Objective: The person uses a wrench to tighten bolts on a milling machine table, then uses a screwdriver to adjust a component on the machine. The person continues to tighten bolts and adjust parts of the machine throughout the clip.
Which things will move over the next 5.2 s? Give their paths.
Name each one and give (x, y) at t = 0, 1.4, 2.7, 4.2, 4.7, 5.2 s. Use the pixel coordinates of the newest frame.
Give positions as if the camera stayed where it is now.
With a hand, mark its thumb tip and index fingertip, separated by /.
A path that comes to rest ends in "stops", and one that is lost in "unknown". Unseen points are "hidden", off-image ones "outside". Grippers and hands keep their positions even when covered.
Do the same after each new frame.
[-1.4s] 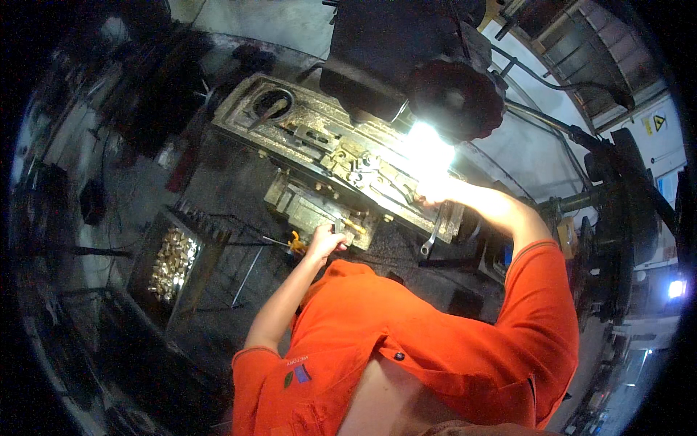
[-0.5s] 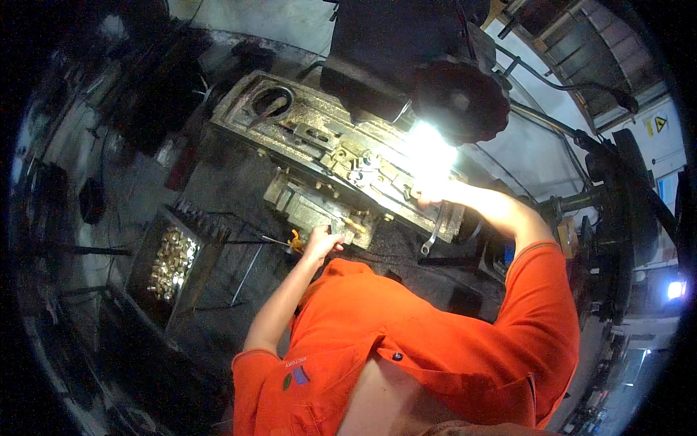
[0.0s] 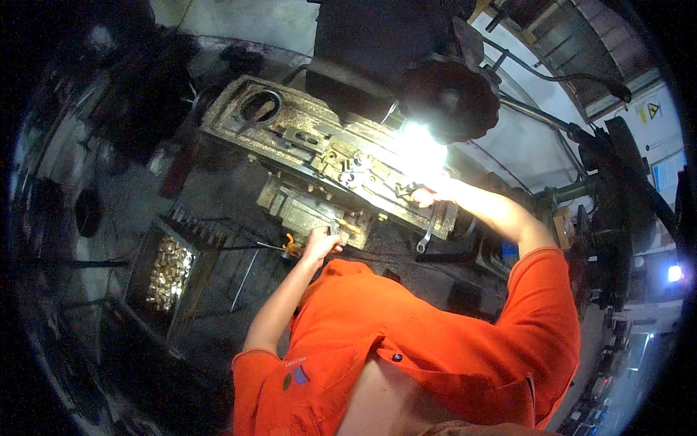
steel ring wrench: (431, 222) (431, 222) (454, 222) (401, 240) (369, 220) (361, 211)
small grey metal block: (334, 228) (327, 232) (340, 232) (323, 236) (318, 238) (315, 238)
left hand: (339, 238)/(338, 237) (333, 240)/(332, 240) (343, 244)/(337, 243) (325, 246)/(322, 245) stops
right hand: (408, 179)/(408, 185) (416, 197)/(416, 193) (433, 246)/(427, 238) (399, 234)/(393, 230) (370, 215)/(364, 201) (367, 205)/(363, 190)

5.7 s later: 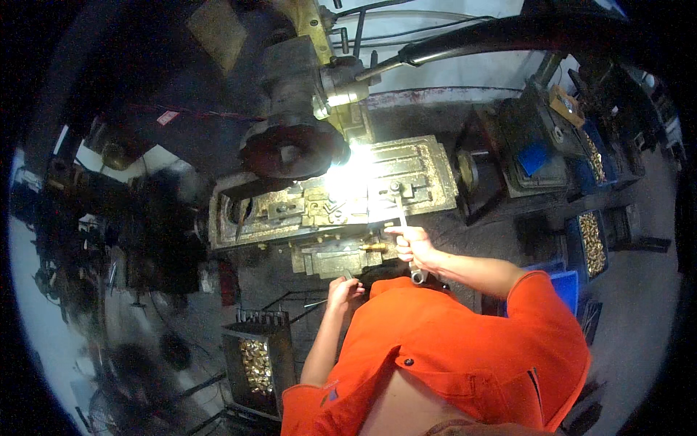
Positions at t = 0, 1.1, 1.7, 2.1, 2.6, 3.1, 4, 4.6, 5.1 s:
steel ring wrench: (407, 234) (379, 234) (424, 224) (433, 147) hidden hidden hidden hidden hidden
small grey metal block: (348, 276) (349, 273) (345, 277) (340, 280) (340, 305) (343, 292) (341, 305) (340, 303) (344, 298)
left hand: (356, 279)/(353, 282) (357, 278)/(355, 280) (353, 280)/(350, 283) (347, 282)/(349, 282) (346, 305)/(347, 304) (352, 292)/(353, 291) (348, 305)/(348, 307) (347, 303)/(349, 304) (352, 300)/(353, 299)
right hand: (400, 232)/(387, 231) (376, 228)/(363, 222) (418, 225)/(409, 231) (437, 158)/(435, 157) (366, 154)/(363, 148) (349, 151)/(351, 156) (350, 171)/(351, 175) (352, 186)/(348, 181) (343, 187)/(343, 184)

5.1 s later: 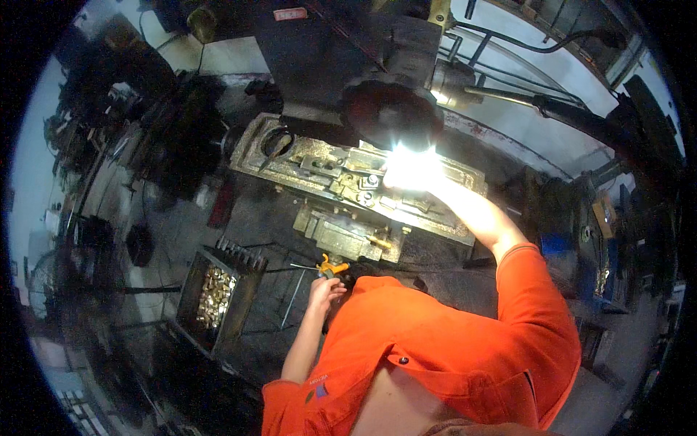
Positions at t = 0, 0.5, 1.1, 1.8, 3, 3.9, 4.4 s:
steel ring wrench: hidden (388, 191) (454, 199) (480, 210) hidden hidden hidden
small grey metal block: (329, 275) (328, 273) (330, 265) (378, 238) (322, 268) (334, 263) (330, 269)
left hand: (336, 280)/(336, 280) (333, 277)/(334, 277) (330, 269)/(332, 270) (383, 250)/(376, 250) (328, 271)/(331, 272) (338, 270)/(341, 270) (334, 273)/(336, 273)
right hand: (390, 174)/(391, 171) (390, 193)/(386, 188) (456, 194)/(449, 192) (493, 202)/(490, 206) (397, 142)/(400, 140) (376, 164)/(382, 164) (397, 156)/(398, 160)

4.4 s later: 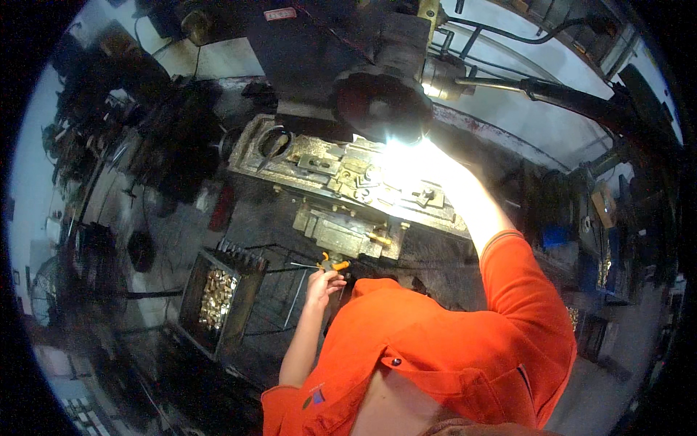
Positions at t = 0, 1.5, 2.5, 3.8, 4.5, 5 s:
steel ring wrench: hidden (482, 196) (492, 212) (462, 231) stops
small grey metal block: (330, 267) (353, 244) (357, 245) (345, 248) stops
left hand: (334, 271)/(336, 271) (357, 251)/(356, 253) (361, 252)/(359, 255) (351, 255)/(351, 257) stops
right hand: (392, 152)/(393, 156) (507, 184)/(495, 179) (504, 219)/(499, 212) (409, 208)/(407, 200) (417, 209)/(421, 204) (417, 181)/(419, 183)

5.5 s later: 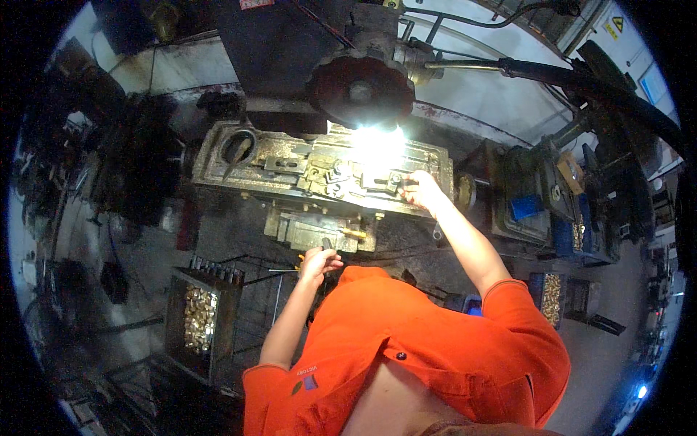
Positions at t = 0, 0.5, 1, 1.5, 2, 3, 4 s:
small grey metal block: (326, 244) (328, 247) (331, 244) (394, 210) (405, 202) hidden (389, 189)
left hand: (332, 250)/(333, 253) (335, 256)/(336, 258) (339, 251)/(338, 253) (398, 221)/(394, 220) (409, 211)/(403, 197) (392, 185)/(389, 179) (393, 174)/(390, 165)
right hand: (412, 174)/(405, 177) (413, 172)/(413, 176) (414, 178)/(405, 179) (413, 220)/(407, 205) (414, 202)/(410, 199) (399, 199)/(402, 198) (403, 190)/(394, 185)

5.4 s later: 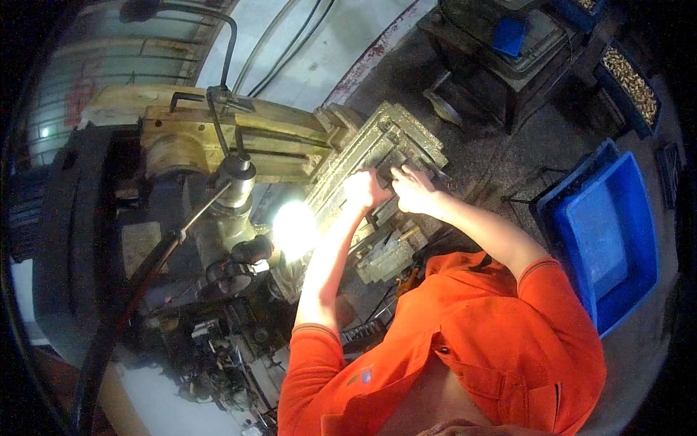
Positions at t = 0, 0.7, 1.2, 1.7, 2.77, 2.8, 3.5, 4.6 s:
left hand: (387, 191)/(374, 178) (388, 191)/(375, 178) (374, 197)/(366, 182) (374, 190)/(364, 189) (375, 188)/(363, 194) stops
right hand: (404, 200)/(401, 186) (398, 203)/(392, 206) (398, 186)/(388, 191) (394, 188)/(386, 193) stops

